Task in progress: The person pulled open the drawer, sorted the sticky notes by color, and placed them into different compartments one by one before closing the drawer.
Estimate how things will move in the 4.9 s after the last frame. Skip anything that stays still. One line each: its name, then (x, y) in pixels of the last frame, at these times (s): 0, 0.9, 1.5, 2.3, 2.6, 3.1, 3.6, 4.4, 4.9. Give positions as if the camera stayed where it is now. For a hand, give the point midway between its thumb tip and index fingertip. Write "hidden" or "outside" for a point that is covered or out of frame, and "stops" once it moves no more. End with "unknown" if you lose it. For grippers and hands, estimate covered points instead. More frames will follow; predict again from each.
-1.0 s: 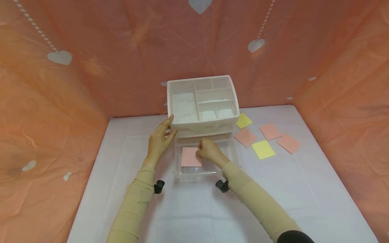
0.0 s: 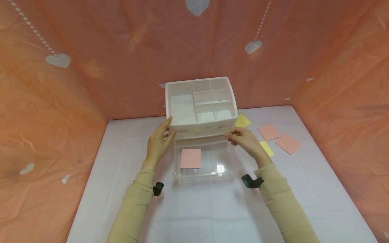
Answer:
pink sticky note pad: (244, 138) (244, 138) (244, 138) (248, 138) (251, 138) (255, 138) (258, 135) (255, 131) (238, 133)
right hand: (224, 136) (252, 139) (248, 142) (251, 139) (255, 140) (261, 139) (264, 136) (264, 132) (248, 132)

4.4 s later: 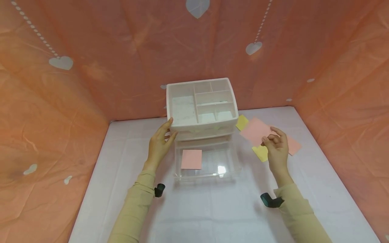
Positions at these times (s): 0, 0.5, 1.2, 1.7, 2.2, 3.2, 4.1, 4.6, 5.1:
pink sticky note pad: (256, 132) (238, 133) (205, 151) (202, 157) stops
right hand: (265, 132) (248, 133) (212, 144) (206, 149) (208, 151) (207, 146) (233, 132) (261, 126) (278, 135)

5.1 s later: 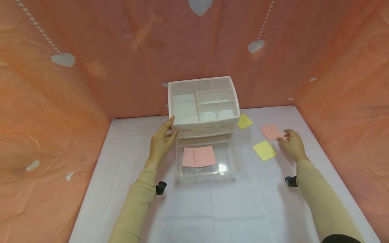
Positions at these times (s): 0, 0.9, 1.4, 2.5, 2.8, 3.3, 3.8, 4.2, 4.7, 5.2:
pink sticky note pad: (291, 144) (289, 143) hidden (290, 148) (290, 147) (286, 142) (284, 135) (281, 132) (275, 131) (263, 131)
right hand: (279, 134) (292, 147) unknown

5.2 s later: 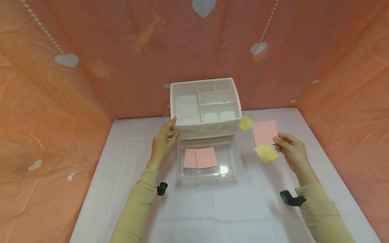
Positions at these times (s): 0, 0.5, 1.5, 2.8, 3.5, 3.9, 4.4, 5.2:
pink sticky note pad: (265, 133) (246, 137) (225, 148) (218, 154) stops
right hand: (273, 137) (255, 140) (233, 146) (224, 151) (225, 149) (227, 143) (242, 133) (274, 129)

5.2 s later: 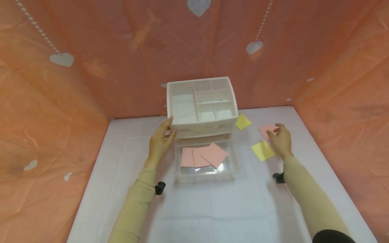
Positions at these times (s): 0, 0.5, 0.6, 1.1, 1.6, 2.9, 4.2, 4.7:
pink sticky note pad: (268, 132) (269, 132) (269, 132) (269, 132) (271, 133) (271, 126) (255, 130) (244, 138)
right hand: (270, 127) (272, 135) (273, 136) (273, 139) (275, 140) (278, 128) (263, 131) (253, 137)

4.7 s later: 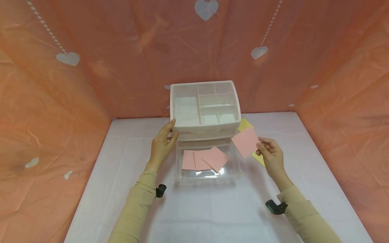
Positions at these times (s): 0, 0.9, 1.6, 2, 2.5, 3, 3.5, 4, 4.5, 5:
pink sticky note pad: (246, 142) (223, 152) (219, 156) (218, 157) stops
right hand: (256, 142) (231, 147) (225, 150) (225, 152) (223, 153) (223, 152) (223, 151) (214, 167) (203, 191) (206, 185)

